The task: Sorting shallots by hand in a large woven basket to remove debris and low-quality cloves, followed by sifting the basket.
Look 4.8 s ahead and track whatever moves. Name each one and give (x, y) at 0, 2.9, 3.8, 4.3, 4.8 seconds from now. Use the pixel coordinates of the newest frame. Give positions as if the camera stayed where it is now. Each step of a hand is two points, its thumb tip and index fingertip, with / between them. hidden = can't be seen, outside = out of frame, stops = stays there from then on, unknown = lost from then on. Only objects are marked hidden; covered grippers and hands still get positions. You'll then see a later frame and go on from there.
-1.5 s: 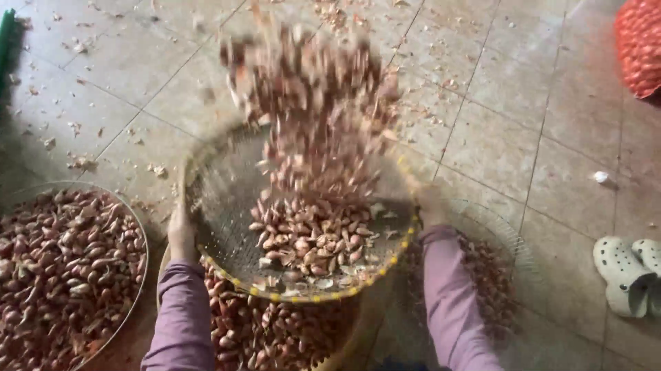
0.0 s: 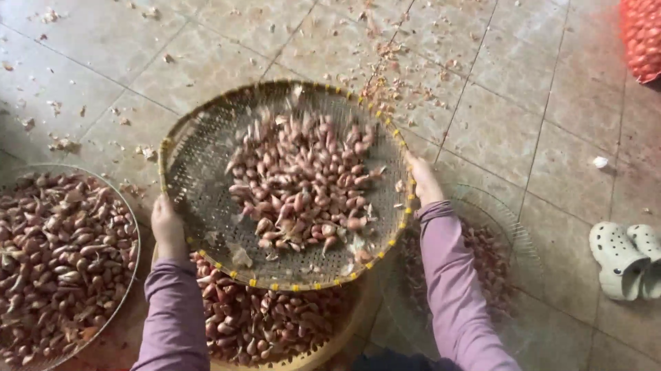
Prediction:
round woven sifting basket with yellow-banded rim: (287, 185) hidden hidden outside outside
right hand: (406, 148)/(404, 155) (323, 234)/(321, 231) outside outside outside

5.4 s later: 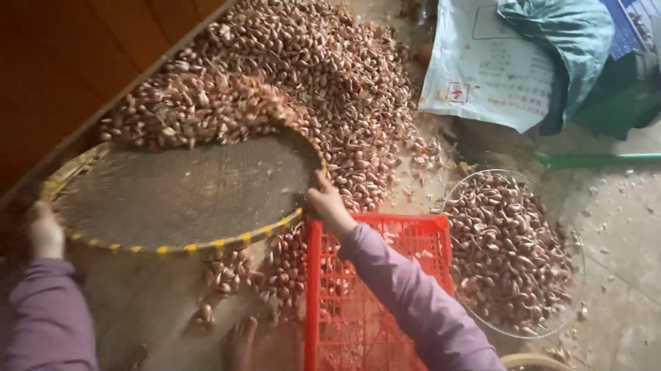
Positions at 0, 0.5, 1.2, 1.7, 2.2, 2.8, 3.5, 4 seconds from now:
round woven sifting basket with yellow-banded rim: (186, 185) (240, 145) (246, 156) (180, 187) (163, 274) (382, 370) outside outside
left hand: (37, 186)/(59, 199) (166, 188)/(169, 188) (132, 165)/(141, 173) (30, 230)/(56, 232) unknown
right hand: (310, 191)/(315, 168) (339, 144)/(346, 124) (355, 158)/(355, 156) (322, 182)/(325, 175) (367, 275)/(374, 256) outside outside outside

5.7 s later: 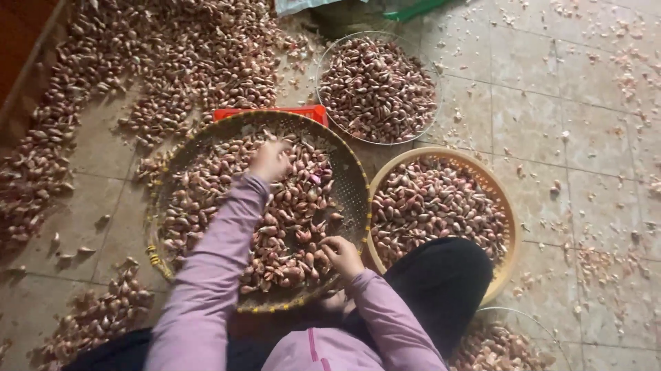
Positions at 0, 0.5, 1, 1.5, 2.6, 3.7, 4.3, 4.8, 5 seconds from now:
left hand: (289, 155)/(291, 144) (318, 212)/(318, 199) (290, 179)/(290, 173) (239, 205)/(234, 206) (308, 264)/(315, 240) (275, 255)/(272, 244) (286, 107)/(297, 108) (286, 250)/(284, 226) (268, 251)/(265, 245)
right hand: (323, 247)/(319, 240) (326, 233)/(322, 230) (324, 195)/(322, 189) (336, 202)/(330, 193) (333, 218)/(333, 201) (319, 236)/(315, 227) (342, 226)/(341, 218) (311, 232)/(304, 227) (298, 236)/(293, 230)

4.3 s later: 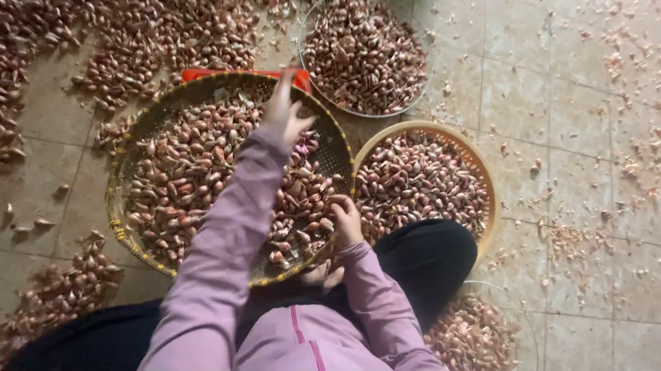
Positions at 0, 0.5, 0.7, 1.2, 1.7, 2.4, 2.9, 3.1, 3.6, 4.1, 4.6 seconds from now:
left hand: (278, 72)/(290, 73) (274, 227)/(271, 202) (254, 227)/(251, 221) (267, 238)/(265, 224) (254, 213)/(259, 208) (264, 211)/(265, 209) (268, 211)/(270, 215) (268, 212)/(265, 213) (285, 223)/(284, 209) (328, 219)/(335, 216) (309, 221)/(307, 221)
right hand: (334, 205)/(332, 196) (300, 210)/(294, 205) (287, 214)/(282, 208) (302, 211)/(296, 203) (287, 216)/(279, 218) (290, 211)/(297, 187) (280, 214)/(277, 201) (275, 223)/(271, 218) (288, 216)/(284, 213) (346, 214)/(346, 193) (298, 232)/(298, 221)

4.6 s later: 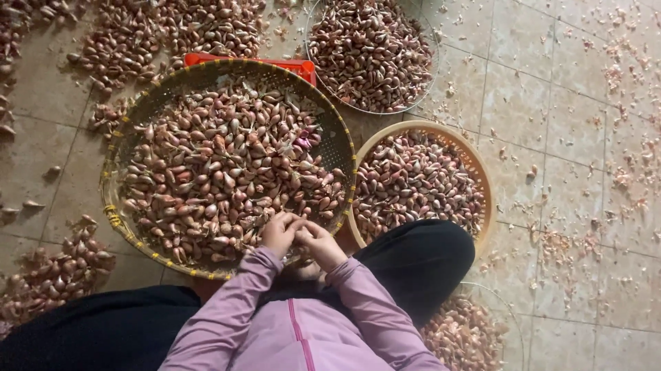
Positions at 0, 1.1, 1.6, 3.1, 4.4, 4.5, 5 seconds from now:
left hand: (304, 223)/(302, 223) (296, 225)/(291, 223) (302, 182)/(302, 172) (246, 182)/(238, 169) (269, 216)/(271, 206) (275, 217)/(273, 207) (289, 226)/(282, 229)
right hand: (294, 235)/(294, 223) (293, 231)/(294, 217) (298, 228)/(295, 234) (300, 221)/(293, 221) (292, 229)/(294, 215) (291, 228)/(291, 218) (280, 244)/(275, 237)

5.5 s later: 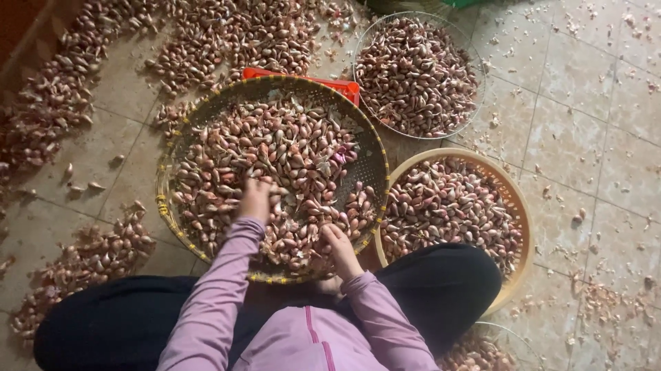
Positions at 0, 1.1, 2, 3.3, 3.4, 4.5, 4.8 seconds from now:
left hand: (268, 190)/(270, 186) (318, 148)/(309, 144) (314, 228)/(317, 229) (320, 217)/(319, 203) (329, 214)/(327, 200) (302, 194)/(298, 186) (320, 198)/(325, 190)
right hand: (323, 227)/(319, 231) (323, 229)/(321, 221) (333, 222)/(327, 222) (334, 210)/(324, 206) (327, 215)/(327, 210) (353, 206)/(357, 212) (443, 220)/(425, 206)

